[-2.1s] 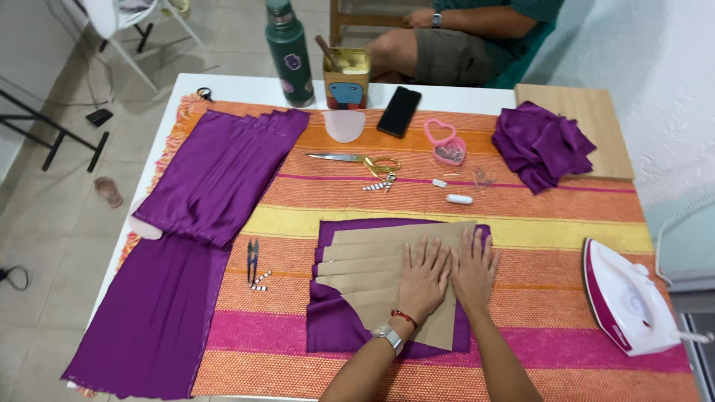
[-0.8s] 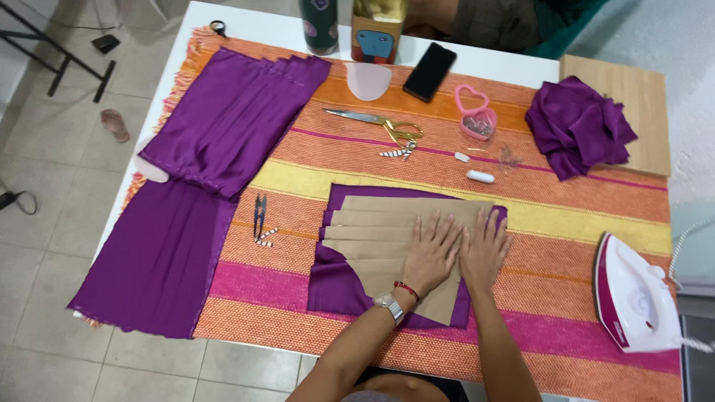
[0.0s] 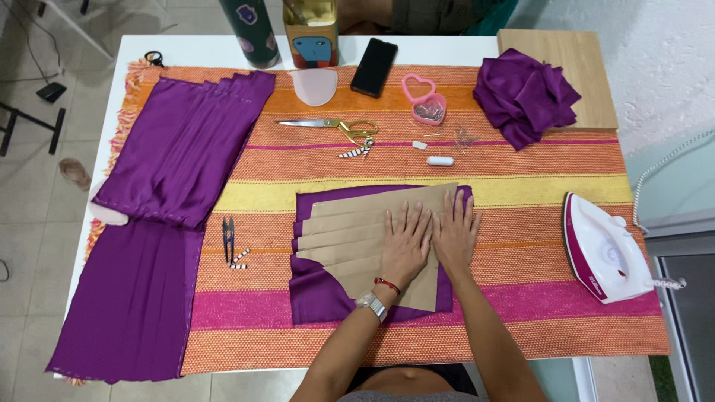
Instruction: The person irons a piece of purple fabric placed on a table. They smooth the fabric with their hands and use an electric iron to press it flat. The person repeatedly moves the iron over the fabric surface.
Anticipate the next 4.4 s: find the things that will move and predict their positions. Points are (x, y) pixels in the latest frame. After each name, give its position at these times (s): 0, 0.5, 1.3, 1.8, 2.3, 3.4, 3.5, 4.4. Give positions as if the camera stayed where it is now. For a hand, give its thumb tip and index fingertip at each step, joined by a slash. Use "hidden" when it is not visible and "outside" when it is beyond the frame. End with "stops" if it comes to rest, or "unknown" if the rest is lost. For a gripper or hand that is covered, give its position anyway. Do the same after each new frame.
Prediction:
white and magenta electric iron: (604, 250) (604, 250) (604, 250) (604, 250) (604, 250) (604, 250) (604, 250) (487, 264)
right hand: (433, 215)/(446, 194) (432, 215)/(446, 193) (432, 214)/(446, 192) (436, 218)/(446, 194) (486, 221)/(496, 202) (530, 275)/(539, 262) (590, 259)/(619, 245) (495, 259)/(495, 269)

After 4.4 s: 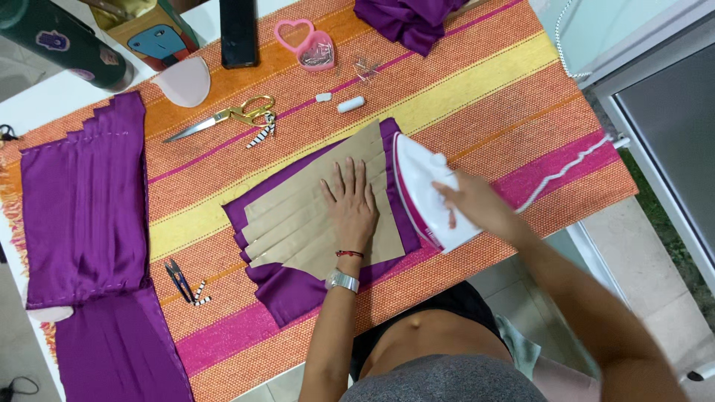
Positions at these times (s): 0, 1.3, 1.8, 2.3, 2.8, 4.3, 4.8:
white and magenta electric iron: (432, 193) (420, 183) (432, 176) (459, 163) (463, 160) (411, 207) (412, 182)
right hand: (436, 187)/(442, 195) (409, 162)/(426, 172) (424, 153)/(438, 167) (448, 139)/(464, 151) (455, 137)/(472, 150) (403, 196)/(417, 197) (403, 169)/(417, 172)

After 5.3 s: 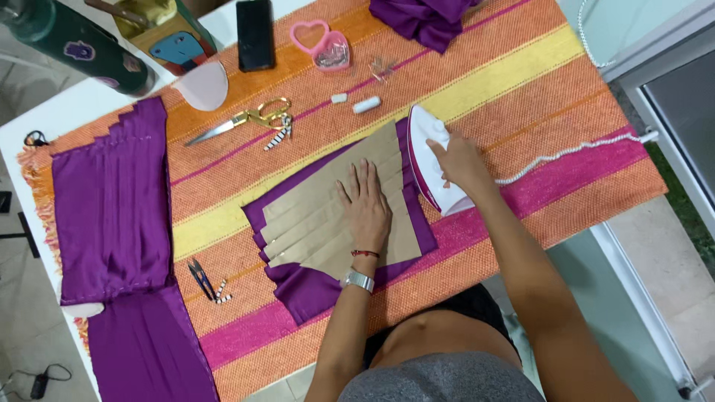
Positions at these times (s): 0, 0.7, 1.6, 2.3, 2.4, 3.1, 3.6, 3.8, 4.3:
white and magenta electric iron: (439, 162) (507, 171) (561, 169) (414, 212) (414, 205) (410, 190) (408, 181) (405, 168) (411, 176)
left hand: (380, 192)/(372, 163) (377, 195)/(374, 161) (381, 187)/(376, 162) (377, 194)/(371, 163) (368, 196)/(365, 163) (358, 202)/(358, 164) stops
right hand: (430, 142)/(447, 147) (502, 155)/(511, 158) (554, 163)/(561, 170) (410, 206)/(421, 204) (410, 194)/(423, 194) (404, 177)/(419, 184) (402, 164)/(418, 170) (398, 147)/(413, 156) (405, 160)/(421, 169)

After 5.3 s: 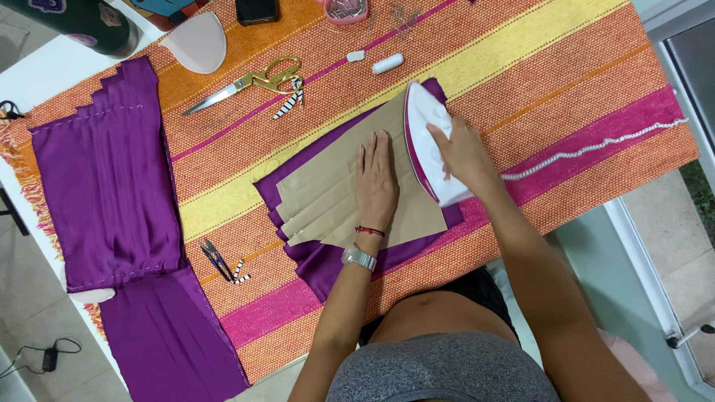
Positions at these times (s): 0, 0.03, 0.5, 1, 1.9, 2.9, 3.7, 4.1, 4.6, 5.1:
white and magenta electric iron: (436, 145) (435, 141) (439, 134) (425, 146) (417, 163) (457, 122) (455, 170) (437, 144) (448, 140) (428, 160)
left hand: (381, 174)/(384, 134) (381, 174)/(384, 133) (381, 173)/(384, 132) (380, 175)/(380, 133) (372, 175)/(363, 136) (403, 159)/(396, 140) (403, 159)/(392, 139) (399, 164)/(383, 140) (399, 161)/(383, 140) (366, 176)/(351, 137)
right hand: (432, 126)/(446, 134) (431, 122)/(444, 130) (433, 110)/(448, 119) (416, 129)/(434, 138) (408, 149)/(428, 150) (452, 95)/(466, 108) (454, 154)/(467, 155) (427, 119)/(444, 120) (438, 113)/(455, 122) (418, 140)/(431, 150)

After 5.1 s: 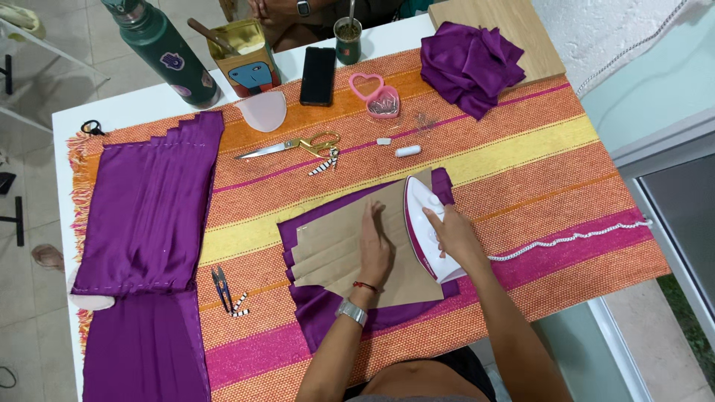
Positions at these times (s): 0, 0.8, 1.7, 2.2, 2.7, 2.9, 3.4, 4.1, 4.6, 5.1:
white and magenta electric iron: (433, 230) (410, 232) (409, 238) (404, 243) (394, 244) stops
left hand: (377, 235)/(371, 199) (364, 221)/(349, 200) (364, 247)/(352, 223) (357, 244)/(347, 219) stops
right hand: (427, 211)/(436, 223) (404, 215)/(419, 218) (400, 219)/(414, 225) (390, 223)/(406, 222) (380, 224)/(396, 224) stops

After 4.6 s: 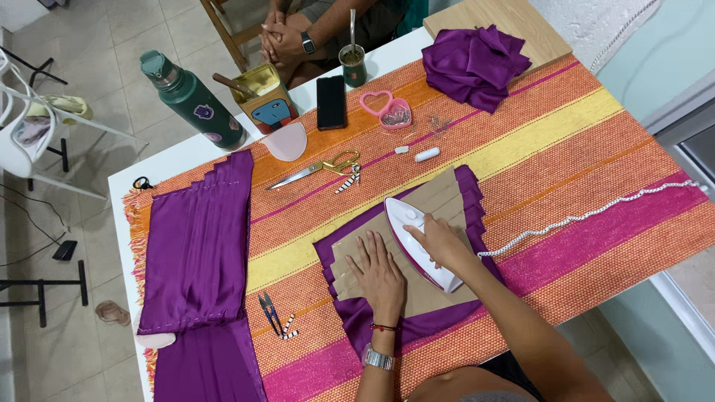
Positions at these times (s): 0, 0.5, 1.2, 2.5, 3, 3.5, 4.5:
white and magenta electric iron: (422, 245) (423, 245) (424, 249) (424, 249) (430, 253) (434, 248) (449, 243)
right hand: (412, 226)/(427, 224) (411, 225)/(427, 225) (411, 234)/(428, 231) (413, 233)/(429, 233) (416, 236)/(435, 237) (422, 231)/(441, 233) (439, 225)/(454, 233)

